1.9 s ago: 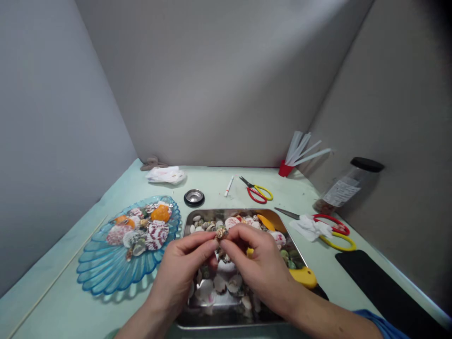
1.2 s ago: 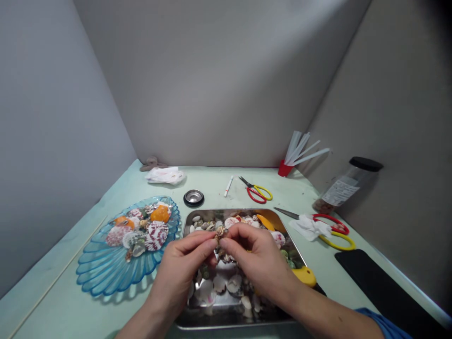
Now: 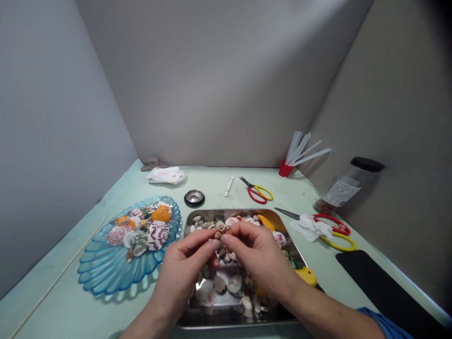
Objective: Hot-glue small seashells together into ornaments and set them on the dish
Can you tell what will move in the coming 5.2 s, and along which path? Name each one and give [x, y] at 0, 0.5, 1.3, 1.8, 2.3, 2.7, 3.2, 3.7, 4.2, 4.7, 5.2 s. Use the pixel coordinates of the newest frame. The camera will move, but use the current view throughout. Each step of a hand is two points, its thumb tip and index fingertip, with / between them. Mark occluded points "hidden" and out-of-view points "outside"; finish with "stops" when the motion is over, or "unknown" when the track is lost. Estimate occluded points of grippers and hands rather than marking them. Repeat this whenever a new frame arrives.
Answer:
left hand: [219, 240]/[221, 231] [214, 236]/[218, 229] [219, 241]/[218, 229] [219, 242]/[218, 232] [219, 240]/[217, 235] [219, 239]/[220, 237] [217, 236]/[225, 243] [223, 244]/[223, 240] [220, 243]/[223, 236] [221, 249]/[224, 242] [216, 246]/[217, 234]
right hand: [224, 236]/[229, 248] [223, 237]/[227, 249] [223, 237]/[227, 250] [222, 237]/[222, 253] [224, 238]/[223, 254] [229, 235]/[226, 228] [230, 235]/[225, 232] [228, 236]/[225, 233] [228, 236]/[220, 219] [229, 239]/[218, 230] [227, 241]/[220, 220]

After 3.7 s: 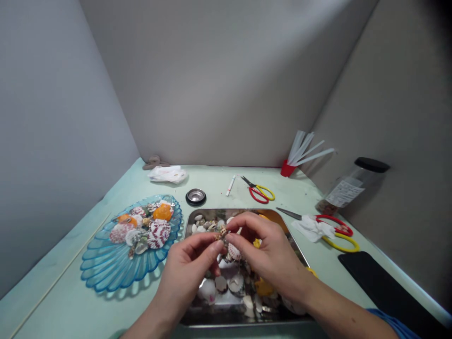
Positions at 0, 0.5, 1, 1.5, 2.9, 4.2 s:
left hand: [225, 243]/[225, 240] [223, 242]/[225, 235] [223, 248]/[226, 241] [218, 245]/[219, 233] stops
right hand: [230, 235]/[227, 232] [230, 235]/[223, 218] [231, 238]/[220, 229] [229, 240]/[222, 219] [230, 233]/[228, 235] [239, 233]/[230, 237]

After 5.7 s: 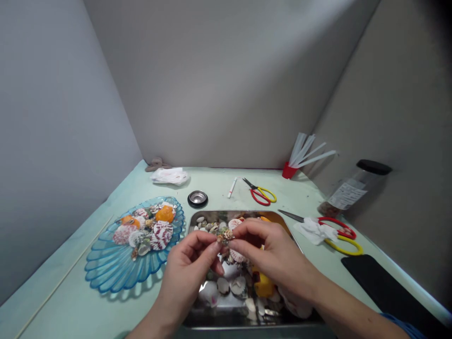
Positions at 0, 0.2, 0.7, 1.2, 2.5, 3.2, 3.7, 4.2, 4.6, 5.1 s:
yellow hot glue gun: [265, 283] [265, 283] [265, 283] [265, 283] [265, 283] [265, 283] [265, 283] [267, 275] [289, 246] [275, 282]
left hand: [222, 243]/[219, 246] [223, 241]/[219, 247] [220, 238]/[219, 247] [221, 239]/[218, 247] [224, 241]/[220, 245] [223, 240]/[221, 249] [221, 237]/[217, 243] [218, 236]/[216, 242] [217, 236]/[214, 241] [216, 237]/[214, 238]
right hand: [232, 241]/[230, 246] [235, 236]/[233, 245] [235, 236]/[238, 251] [236, 236]/[235, 246] [238, 238]/[238, 249] [238, 234]/[240, 248] [248, 239]/[248, 245] [289, 281]/[275, 268] [294, 262]/[284, 236] [275, 294]/[264, 269]

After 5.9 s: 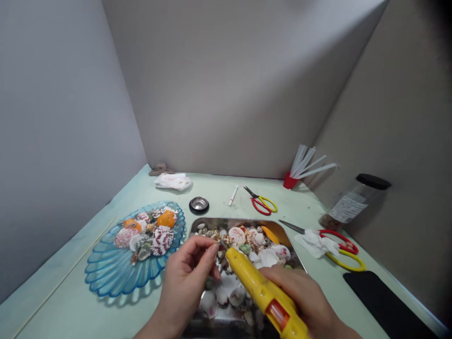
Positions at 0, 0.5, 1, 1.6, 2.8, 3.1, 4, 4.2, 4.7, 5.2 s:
small brown-and-cream seashell ornament: [225, 235] [225, 235] [225, 235] [225, 235] [225, 235] [225, 235] [235, 247] [235, 247] [249, 229] [248, 228]
yellow hot glue gun: [265, 295] [262, 298] [262, 299] [262, 300] [267, 278] [268, 290] stops
tiny brownish seashell: [219, 243] [219, 243] [219, 243] [218, 244] [217, 242] [221, 248] [225, 251] [226, 252] hidden hidden
left hand: [218, 246]/[218, 249] [218, 245]/[217, 248] [218, 246]/[218, 248] [218, 246]/[218, 249] [217, 245]/[216, 247] [219, 250]/[219, 253] [222, 252]/[223, 255] [222, 252]/[224, 256] [231, 255]/[230, 257] [238, 283]/[241, 293]
right hand: [268, 319]/[259, 282] [269, 322]/[259, 283] [266, 319]/[258, 282] [268, 321]/[259, 282] [289, 293]/[272, 271] [264, 265]/[256, 255] [239, 254]/[236, 261] [242, 252]/[237, 259] [258, 235]/[255, 244] [269, 238]/[264, 249]

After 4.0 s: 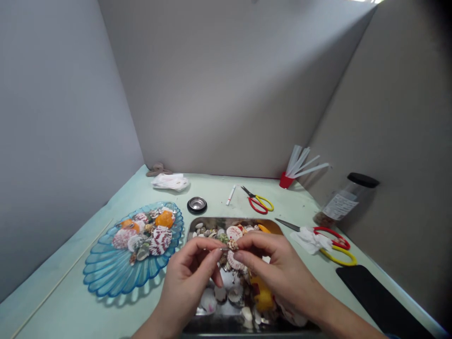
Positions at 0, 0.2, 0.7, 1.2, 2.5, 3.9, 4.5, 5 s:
small brown-and-cream seashell ornament: [232, 245] [233, 245] [248, 227] [251, 228] [237, 238] [232, 247] stops
left hand: [220, 250]/[221, 253] [220, 249]/[222, 253] [229, 252]/[228, 255] [236, 280]/[239, 289] [221, 243]/[222, 236] [220, 257]/[226, 247] [219, 258]/[223, 245] [220, 257]/[227, 249]
right hand: [237, 251]/[234, 258] [239, 249]/[235, 256] [255, 233]/[252, 241] [265, 235]/[260, 245] [242, 238]/[236, 243] [236, 250]/[233, 257] [237, 247]/[240, 262] [234, 250]/[239, 267]

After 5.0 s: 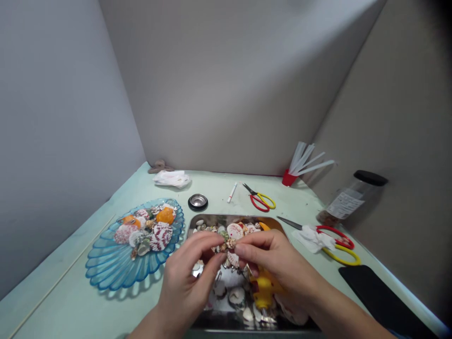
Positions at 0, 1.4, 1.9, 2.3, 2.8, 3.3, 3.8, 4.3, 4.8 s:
right hand: [233, 248]/[238, 264] [234, 247]/[235, 263] [233, 250]/[231, 262] [236, 256]/[232, 235] [238, 253]/[228, 243] [238, 255]/[228, 245] [237, 254]/[228, 238] [237, 256]/[228, 245] [238, 256]/[230, 249]

